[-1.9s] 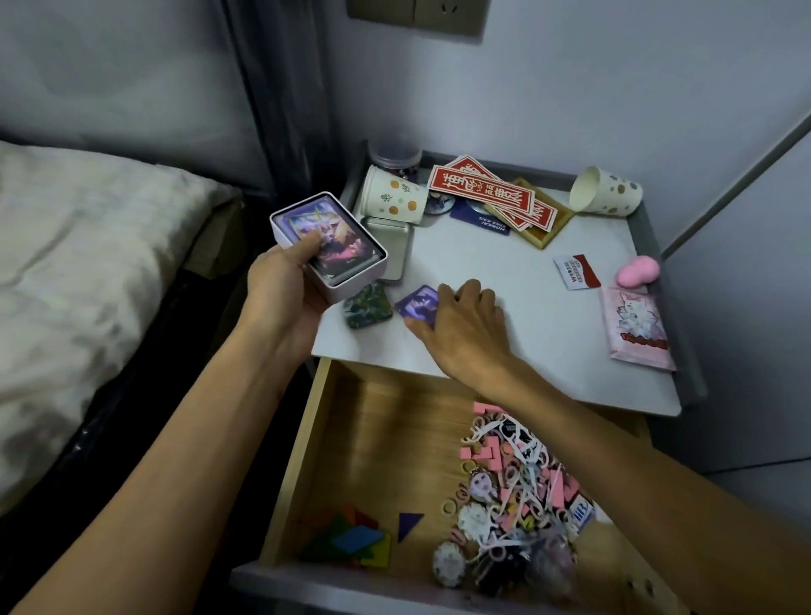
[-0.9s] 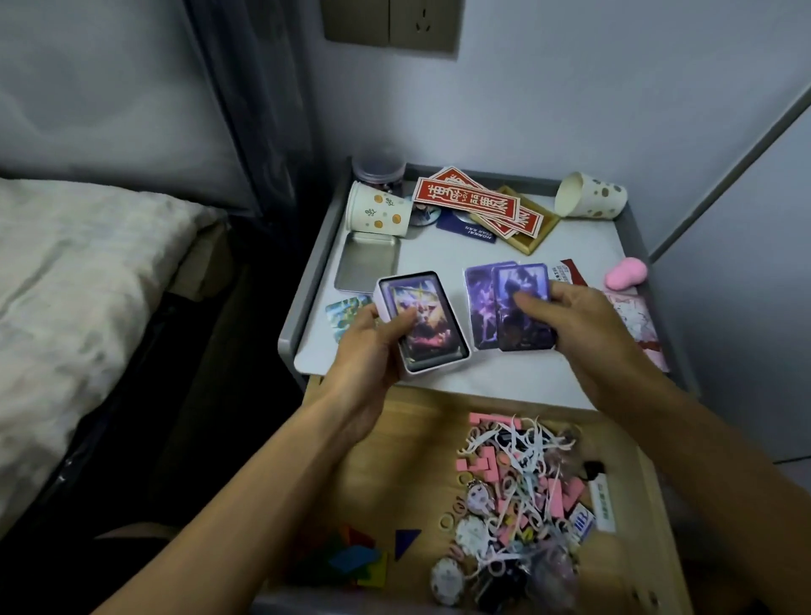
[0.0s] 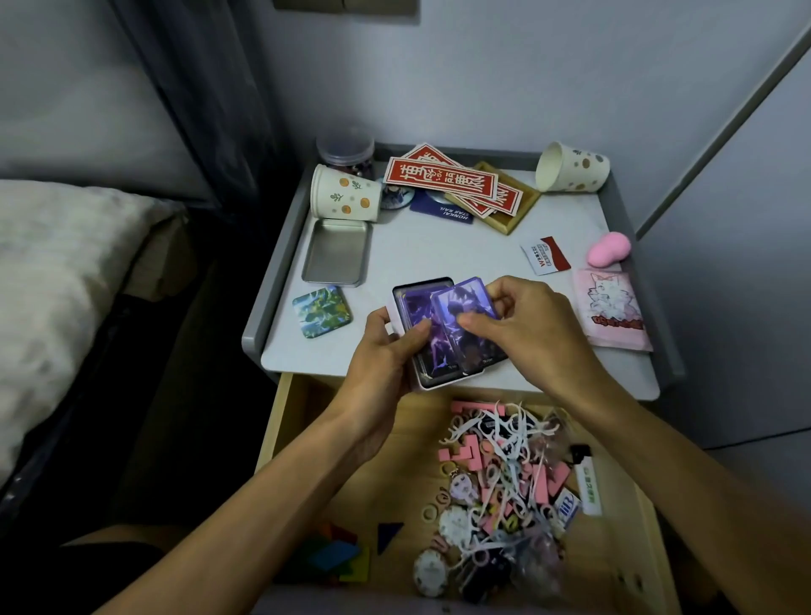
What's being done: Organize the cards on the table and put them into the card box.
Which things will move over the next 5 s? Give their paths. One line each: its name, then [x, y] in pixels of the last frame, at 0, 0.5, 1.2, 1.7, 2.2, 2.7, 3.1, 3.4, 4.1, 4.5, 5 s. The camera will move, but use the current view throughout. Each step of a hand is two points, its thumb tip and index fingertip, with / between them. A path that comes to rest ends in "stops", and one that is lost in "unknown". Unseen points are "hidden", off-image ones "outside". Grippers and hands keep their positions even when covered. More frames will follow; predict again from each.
white card tin base: [435, 335] [448, 342] [451, 349] [439, 343] [360, 293] [211, 253] [227, 254] [282, 269] [314, 283] [342, 293] [358, 303]
card tin lid with picture: [337, 251] [337, 251] [337, 251] [337, 251] [337, 251] [320, 249] [373, 255] [424, 295] [412, 346] [465, 332] [467, 329]
purple character cards: [459, 327] [451, 337] [453, 344] [441, 337] [361, 289] [209, 243] [227, 246] [282, 259] [315, 276] [343, 287] [358, 297]
left hand: [430, 321]/[424, 307] [442, 332]/[440, 317] [443, 337]/[449, 328] [431, 330]/[442, 325] [352, 288]/[372, 286] [194, 246]/[215, 237] [215, 249]/[234, 241] [273, 262]/[285, 254] [307, 279]/[316, 266] [335, 286]/[341, 277] [352, 296]/[359, 288]
right hand: [458, 312]/[470, 309] [446, 327]/[461, 282] [440, 336]/[438, 285] [430, 372]/[429, 286] [359, 317]/[350, 247] [295, 257]/[351, 220] [345, 269]/[378, 223] [428, 336]/[422, 266] [421, 382]/[407, 319] [465, 323]/[459, 288] [458, 374]/[475, 285]

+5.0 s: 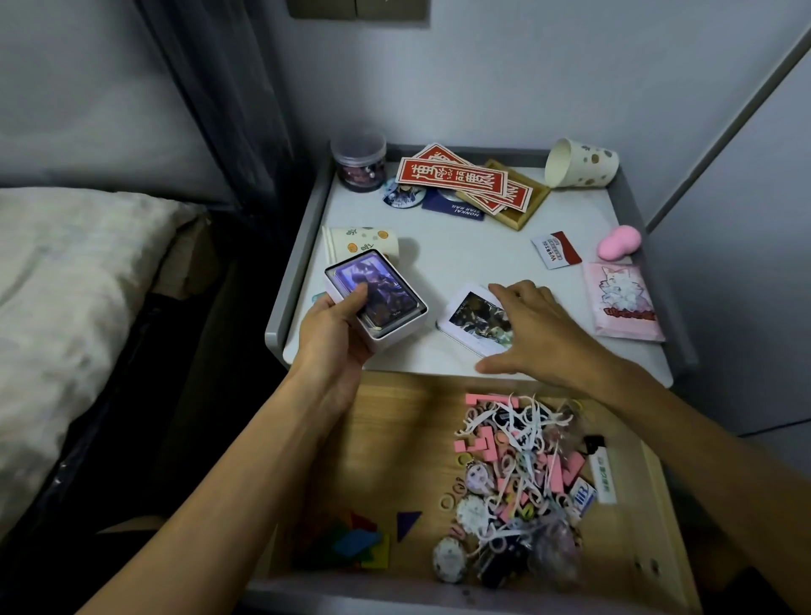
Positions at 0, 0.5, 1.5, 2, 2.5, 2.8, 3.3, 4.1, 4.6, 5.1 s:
white card tin base: [376, 298] [386, 298] [381, 296] [404, 309] [430, 336] [429, 337] [424, 338] [430, 333] [422, 355] [385, 416]
card tin lid with picture: [482, 322] [492, 331] [461, 337] [488, 321] [452, 315] [447, 319] [444, 321] [434, 319] [422, 351] [386, 410]
purple character cards: [376, 293] [387, 292] [381, 292] [405, 305] hidden hidden hidden hidden hidden hidden
left hand: [370, 291]/[376, 284] [380, 291]/[388, 283] [370, 292]/[373, 285] [394, 301]/[399, 292] [412, 306]/[450, 304] [413, 311]/[447, 309] [421, 309]/[437, 318] [386, 288]/[405, 289] [398, 277]/[396, 325] [363, 401]/[364, 401]
right hand: [473, 366]/[488, 280] [540, 316]/[461, 298] [424, 332]/[451, 272] [476, 344]/[514, 311] [434, 337]/[467, 286] [423, 338]/[466, 279] [422, 344]/[461, 283] [470, 310]/[452, 334] [442, 353]/[430, 344] [415, 410]/[398, 416]

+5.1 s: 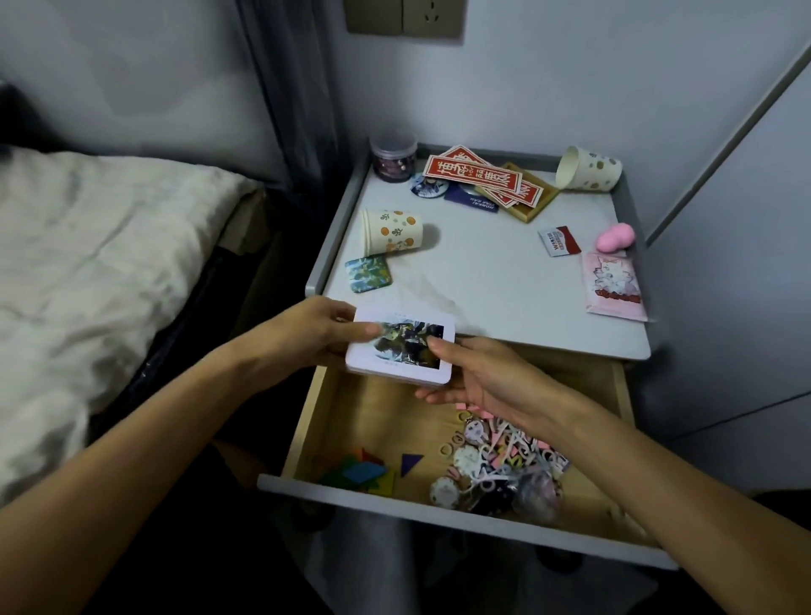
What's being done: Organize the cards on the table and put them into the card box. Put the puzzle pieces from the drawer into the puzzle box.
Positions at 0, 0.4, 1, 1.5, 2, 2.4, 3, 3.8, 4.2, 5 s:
white card tin base: [400, 350] [390, 382] [373, 368] stops
card tin lid with picture: [402, 344] [390, 377] [373, 364] stops
red paper banners: [478, 175] [478, 175] [478, 175] [478, 175] [478, 175] [478, 175] [491, 170] [511, 218] [496, 251] [481, 247]
square wooden puzzle tray: [527, 194] [527, 194] [527, 194] [527, 194] [527, 194] [527, 194] [507, 180] [561, 213] [571, 207] [416, 321]
left hand: [385, 330]/[384, 336] [324, 359]/[306, 366] [320, 376]/[314, 384] [312, 375]/[309, 381] [398, 271]/[391, 272] [473, 202]/[480, 166] [476, 190]/[494, 155] [452, 217]/[470, 214] [478, 243]/[498, 221] [404, 296]/[401, 296]
right hand: [425, 343]/[410, 352] [403, 377]/[421, 377] [391, 364]/[405, 370] [396, 374]/[409, 371] [467, 286]/[467, 280] [495, 215]/[508, 173] [497, 211]/[519, 166] [549, 251]/[573, 199] [562, 249]/[585, 186] [454, 304]/[452, 289]

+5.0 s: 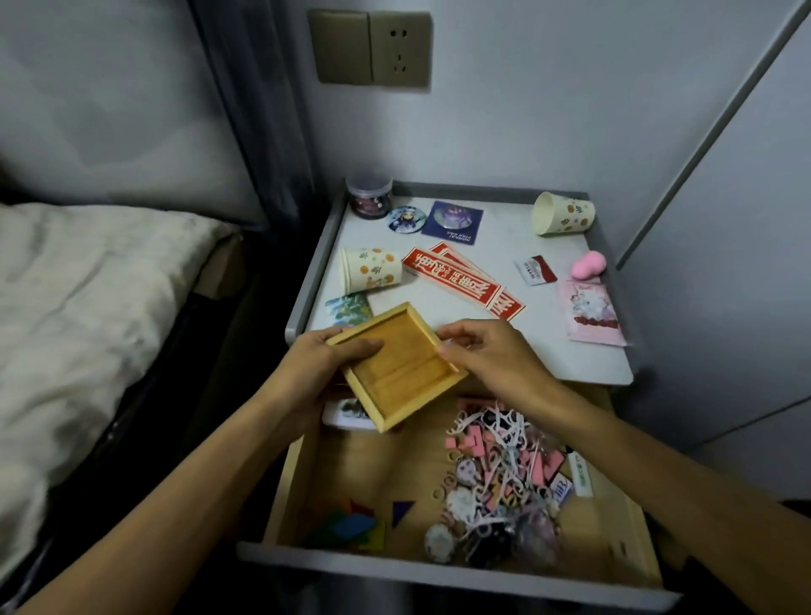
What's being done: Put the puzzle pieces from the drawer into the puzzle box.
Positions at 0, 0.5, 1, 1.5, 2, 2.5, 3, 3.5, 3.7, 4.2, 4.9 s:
square wooden puzzle tray: [397, 365] [336, 380] [312, 367] [312, 364] [311, 364] [311, 363] [323, 378] [405, 438] [403, 429] [399, 411] [407, 416]
large orange triangle piece: [298, 525] [298, 525] [298, 525] [298, 525] [298, 525] [334, 500] [368, 476] [383, 449] [382, 450] [391, 437] [390, 448]
large green triangle piece: [326, 531] [326, 531] [326, 531] [341, 510] [334, 507] [336, 489] [402, 452] [411, 417] [414, 416] [433, 394] [442, 393]
blue parallelogram piece: [352, 526] [352, 526] [352, 526] [356, 479] [357, 477] [359, 475] stops
left hand: [383, 341]/[380, 340] [316, 376]/[318, 357] [290, 369]/[292, 353] [291, 367]/[286, 354] [291, 367]/[287, 355] [292, 366]/[287, 355] [301, 372]/[298, 369] [379, 396]/[404, 413] [381, 394]/[403, 414] [380, 396]/[396, 399] [395, 431]/[404, 412]
right hand: [434, 346]/[431, 330] [400, 392]/[387, 409] [340, 534]/[313, 497] [353, 489]/[341, 469] [340, 519]/[333, 472] [350, 494]/[325, 471] [390, 478]/[379, 467] [389, 441]/[394, 430] [393, 435]/[396, 429] [419, 378]/[407, 383] [435, 390]/[416, 378]

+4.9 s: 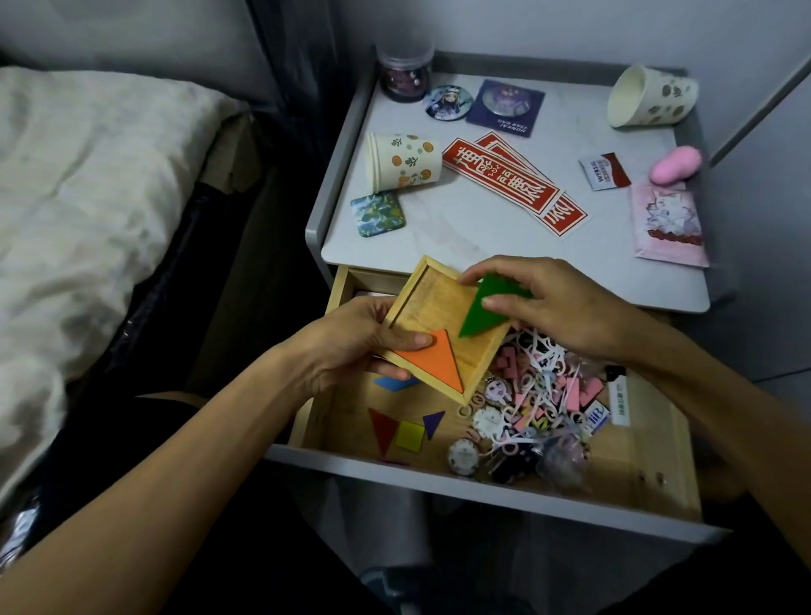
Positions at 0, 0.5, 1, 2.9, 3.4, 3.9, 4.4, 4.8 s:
square wooden puzzle tray: [446, 327] [439, 326] [441, 324] [331, 246] [335, 247] [339, 251] [384, 274] [435, 323]
large orange triangle piece: [435, 359] [430, 357] [429, 354] [298, 262] [302, 263] [306, 265] [349, 276] [403, 311]
large green triangle piece: [490, 303] [465, 340] [465, 340] [355, 267] [359, 268] [361, 272] [400, 298] [438, 351]
yellow square piece: [409, 436] [409, 436] [409, 436] hidden [406, 432] [407, 432] [419, 390] [459, 306]
small pink triangle piece: hidden hidden hidden hidden hidden [408, 447] [423, 390] [469, 291]
left hand: [433, 342]/[442, 323] [430, 340]/[438, 321] [425, 338]/[435, 317] [336, 264]/[324, 246] [341, 266]/[327, 246] [344, 268]/[331, 248] [382, 293]/[369, 266] [432, 342]/[425, 302]
right hand: [480, 301]/[459, 286] [451, 350]/[441, 319] [478, 299]/[471, 311] [379, 442]/[363, 442] [400, 440]/[393, 409] [397, 442]/[394, 406] [413, 397]/[409, 380] [456, 294]/[457, 283]

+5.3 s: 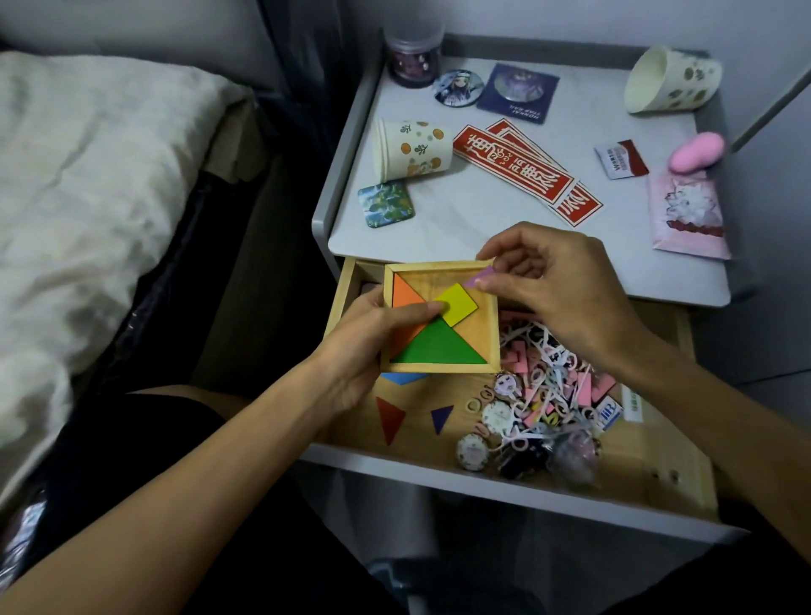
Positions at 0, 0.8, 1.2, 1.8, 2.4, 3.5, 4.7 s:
square wooden puzzle tray: [440, 317] [429, 325] [433, 332] [370, 306] [349, 278] [405, 296] [470, 326]
large orange triangle piece: [404, 301] [397, 299] [403, 303] [339, 284] [311, 268] [371, 292] [437, 320]
large green triangle piece: [438, 346] [423, 354] [425, 361] [368, 336] [356, 306] [402, 327] [463, 354]
blue parallelogram piece: [403, 378] [403, 378] [403, 378] [403, 378] [403, 378] [511, 297] [464, 282]
yellow square piece: [455, 304] [443, 314] [447, 324] [395, 306] [374, 272] [429, 297] [492, 326]
small pink triangle piece: [482, 276] [463, 360] [467, 364] [409, 331] [393, 291] [445, 322] [507, 353]
small purple triangle piece: [440, 417] [440, 417] [440, 417] [440, 417] [429, 410] [533, 291] [500, 248]
left hand: [442, 317]/[441, 297] [439, 318]/[421, 298] [441, 328]/[435, 300] [382, 298]/[361, 276] [357, 270]/[338, 258] [396, 272]/[398, 267] [466, 294]/[465, 289]
right hand: [473, 285]/[478, 261] [454, 350]/[448, 344] [454, 325]/[440, 297] [450, 326]/[447, 323] [437, 411]/[430, 403] [516, 304]/[517, 289] [500, 253]/[482, 246]

